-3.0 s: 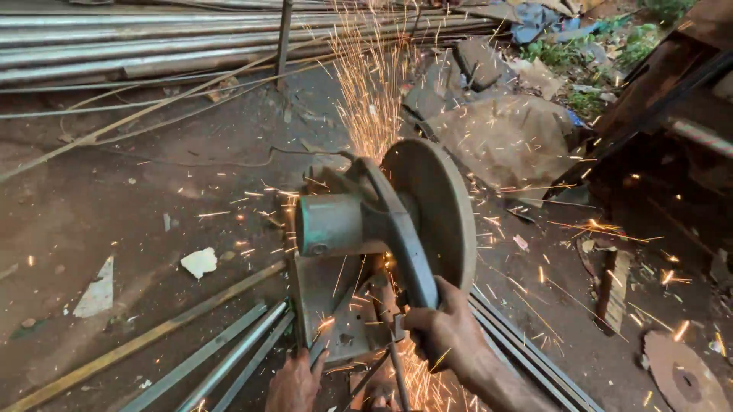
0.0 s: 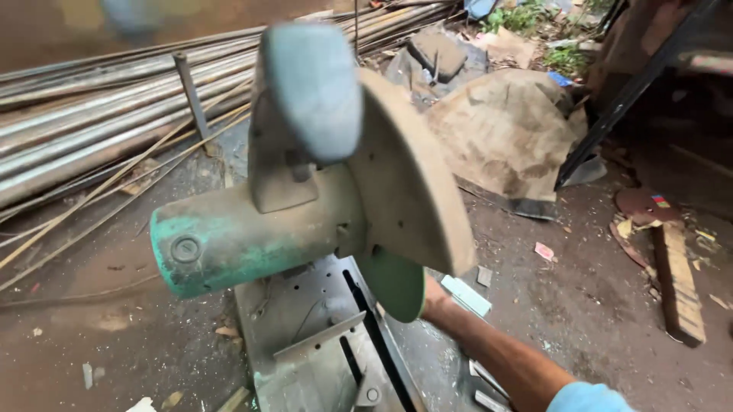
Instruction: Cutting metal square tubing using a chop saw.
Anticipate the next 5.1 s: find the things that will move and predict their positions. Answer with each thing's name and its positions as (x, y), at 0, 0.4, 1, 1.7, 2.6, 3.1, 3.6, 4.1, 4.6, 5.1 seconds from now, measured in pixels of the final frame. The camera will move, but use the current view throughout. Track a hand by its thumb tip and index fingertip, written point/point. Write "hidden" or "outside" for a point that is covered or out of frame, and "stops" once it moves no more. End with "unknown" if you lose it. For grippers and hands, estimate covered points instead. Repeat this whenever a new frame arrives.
chop saw with green motor and pivoting head: (321, 206) (321, 206) (322, 196) (335, 201) (321, 200) (326, 198) (325, 201) (325, 195) (330, 193) (330, 191)
grey square metal tube: hidden hidden (545, 345) (477, 343) (462, 341) (465, 347) (456, 353) (435, 374) (471, 357) (465, 363)
right hand: (390, 260)/(390, 235) (703, 39)/(679, 46) (538, 339)/(513, 308) (458, 329)/(447, 312) (451, 341)/(441, 329) (457, 341)/(440, 325) (444, 348)/(434, 326) (423, 375)/(418, 345) (437, 350)/(446, 326) (432, 353)/(439, 333)

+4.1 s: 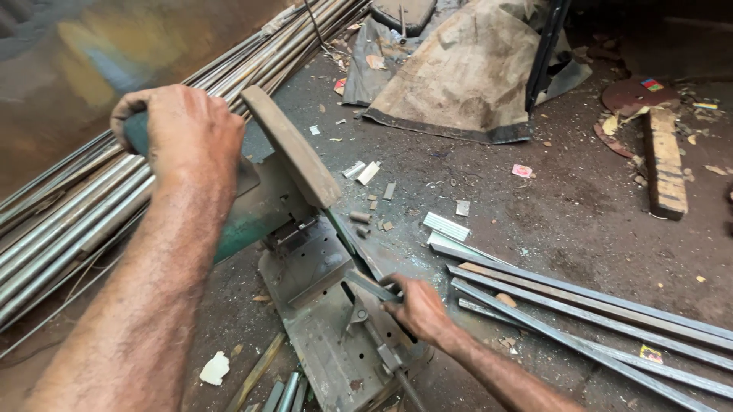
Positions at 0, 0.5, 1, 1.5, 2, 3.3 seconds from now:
grey square metal tube: (395, 301) (414, 282) (413, 287) (401, 293) (404, 292) (416, 286)
left hand: (196, 156)/(176, 134) (212, 173)/(191, 150) (213, 174)/(190, 149) (219, 170)/(192, 151) (222, 161)/(197, 148) (217, 171)/(193, 141)
right hand: (383, 303)/(380, 283) (384, 282)/(393, 263) (384, 286)/(390, 270) (374, 299)/(379, 276) (379, 295)/(385, 273) (386, 262)/(380, 270)

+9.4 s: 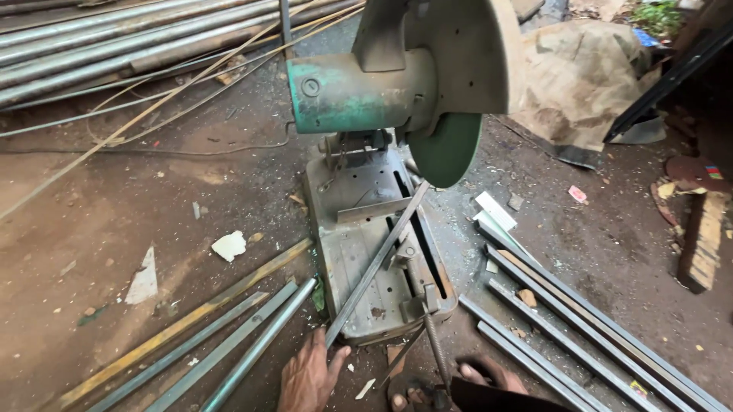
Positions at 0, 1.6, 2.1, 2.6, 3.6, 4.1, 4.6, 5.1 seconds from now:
chop saw with green motor and pivoting head: (407, 86) (407, 86) (413, 102) (418, 144) (397, 166) (400, 163) (399, 164) (389, 162)
grey square metal tube: (361, 288) hidden hidden hidden (344, 307) (349, 301) (353, 298) (351, 291)

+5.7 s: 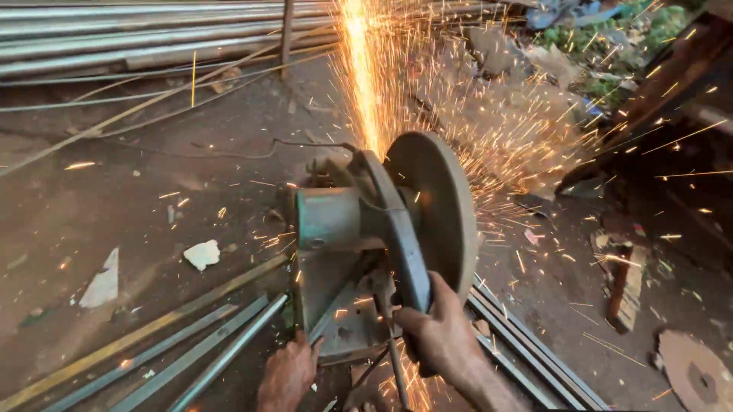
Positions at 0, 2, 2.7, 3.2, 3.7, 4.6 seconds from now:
chop saw with green motor and pivoting head: (389, 217) (466, 151) (466, 151) (485, 159) stops
grey square metal tube: (323, 324) (381, 289) (391, 303) (393, 305) (389, 307) (374, 295)
right hand: (396, 307)/(407, 284) (358, 309)/(370, 313) (374, 318)/(371, 317) (380, 317)/(377, 315) (382, 313)/(371, 314) (366, 310)/(372, 306)

